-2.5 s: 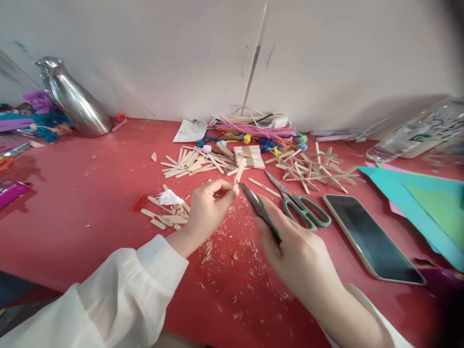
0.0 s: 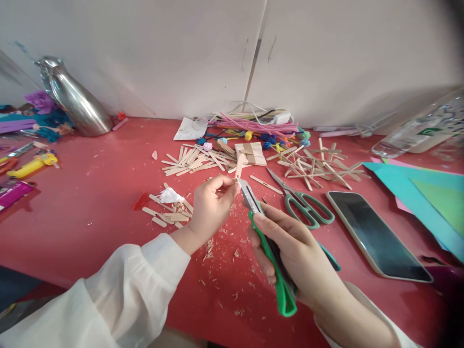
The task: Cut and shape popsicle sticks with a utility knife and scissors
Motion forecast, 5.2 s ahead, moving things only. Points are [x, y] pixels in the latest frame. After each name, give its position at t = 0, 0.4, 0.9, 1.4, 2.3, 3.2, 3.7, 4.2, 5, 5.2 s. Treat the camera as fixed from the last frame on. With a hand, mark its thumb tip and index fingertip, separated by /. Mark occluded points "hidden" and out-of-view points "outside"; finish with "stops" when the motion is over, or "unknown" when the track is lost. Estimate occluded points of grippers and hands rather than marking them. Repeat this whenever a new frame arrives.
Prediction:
green utility knife: [268, 243] [264, 226] [276, 248] [275, 233] [270, 197] [267, 210] [269, 206] [256, 213] [257, 217] [256, 218]
wooden popsicle stick: [237, 178] [238, 179] [238, 180] [225, 172] [235, 204] [239, 190] [229, 177] [226, 176] [231, 177] [232, 178]
left hand: [238, 185]/[237, 192] [237, 187]/[237, 194] [238, 186]/[236, 195] [230, 181]/[228, 187] [242, 188]/[226, 206] [245, 188]/[247, 197] [235, 184]/[232, 194] [229, 184]/[231, 194] [230, 184]/[227, 198] [229, 185]/[227, 198]
right hand: [252, 213]/[257, 229] [250, 222]/[248, 216] [257, 213]/[265, 240] [263, 210]/[263, 220] [252, 194]/[258, 194] [251, 194]/[251, 198] [255, 204]/[263, 214] [250, 216]/[252, 223] [247, 217]/[255, 228] [247, 217]/[254, 230]

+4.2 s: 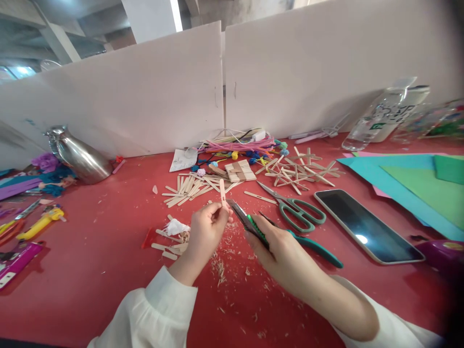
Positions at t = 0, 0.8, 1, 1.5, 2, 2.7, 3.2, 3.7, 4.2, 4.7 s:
green utility knife: [255, 230] [256, 234] [256, 234] [251, 234] [260, 231] [258, 236] [262, 262] [256, 240] [255, 237] [268, 266]
left hand: [227, 208]/[231, 215] [228, 207]/[229, 220] [228, 208]/[229, 220] [228, 212]/[227, 227] [231, 209]/[232, 217] [230, 210]/[232, 222] [225, 213]/[225, 231] [227, 209]/[232, 222] [227, 211]/[235, 212] [227, 210]/[234, 215]
right hand: [251, 233]/[254, 239] [248, 235]/[257, 244] [248, 236]/[257, 246] [253, 241]/[258, 243] [252, 233]/[263, 242] [251, 237]/[261, 247] [242, 240]/[251, 261] [245, 238]/[260, 254] [249, 240]/[264, 254] [246, 233]/[245, 252]

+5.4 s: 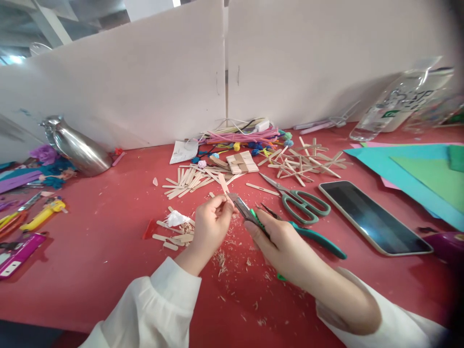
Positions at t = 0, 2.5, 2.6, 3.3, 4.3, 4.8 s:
green utility knife: [255, 221] [263, 209] [266, 209] [267, 235] [278, 282] [265, 273]
wooden popsicle stick: [226, 191] [235, 219] [234, 219] [228, 209] [239, 226] [240, 232]
left hand: [232, 202]/[235, 210] [234, 213]/[224, 221] [228, 207]/[220, 220] [224, 214]/[225, 215] [233, 232]/[231, 232] [235, 236]/[232, 237]
right hand: [248, 222]/[263, 235] [246, 211]/[243, 200] [248, 211]/[245, 200] [268, 243]/[255, 216] [284, 288]/[267, 257] [278, 288]/[261, 258]

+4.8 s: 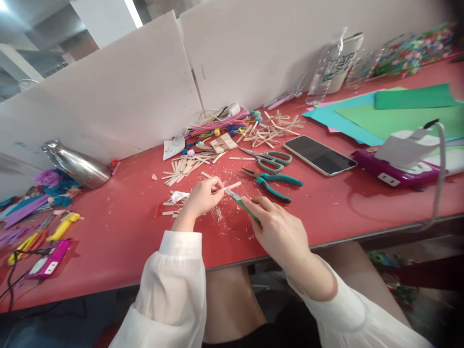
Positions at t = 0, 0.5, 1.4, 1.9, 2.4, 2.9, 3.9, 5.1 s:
green utility knife: [248, 208] [254, 210] [258, 201] [249, 203] stops
wooden popsicle stick: [226, 189] [229, 188] [229, 179] [227, 175] stops
left hand: [223, 192]/[222, 194] [224, 190]/[221, 193] [224, 185]/[224, 187] [223, 180]/[221, 184] stops
right hand: [257, 214]/[244, 200] [261, 215]/[247, 200] [257, 208]/[249, 200] [248, 204]/[246, 211] [248, 202]/[242, 202] [247, 205]/[242, 197] stops

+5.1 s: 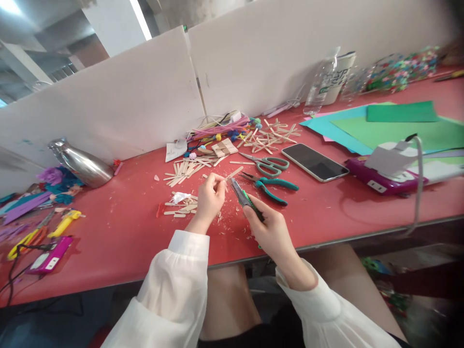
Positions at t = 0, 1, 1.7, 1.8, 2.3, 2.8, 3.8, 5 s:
right hand: [246, 208]/[242, 197] [246, 204]/[241, 201] [247, 205]/[243, 198] [247, 206]/[242, 199] [246, 206]/[242, 199] [246, 204]/[246, 214] [246, 205]/[240, 199] [245, 204]/[241, 199]

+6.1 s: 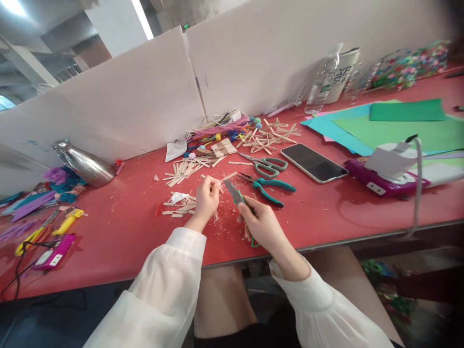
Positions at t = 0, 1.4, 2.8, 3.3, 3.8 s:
green utility knife: [241, 204] [242, 204] [231, 156] [221, 178] [238, 167]
wooden popsicle stick: [224, 180] [224, 181] [221, 173] [215, 181] [221, 178]
left hand: [219, 183]/[218, 188] [219, 184]/[218, 188] [228, 173]/[222, 178] [217, 172]/[219, 182] [218, 174]/[218, 180]
right hand: [239, 205]/[239, 211] [239, 208]/[235, 207] [222, 162]/[223, 162] [219, 185]/[219, 178] [230, 174]/[236, 174]

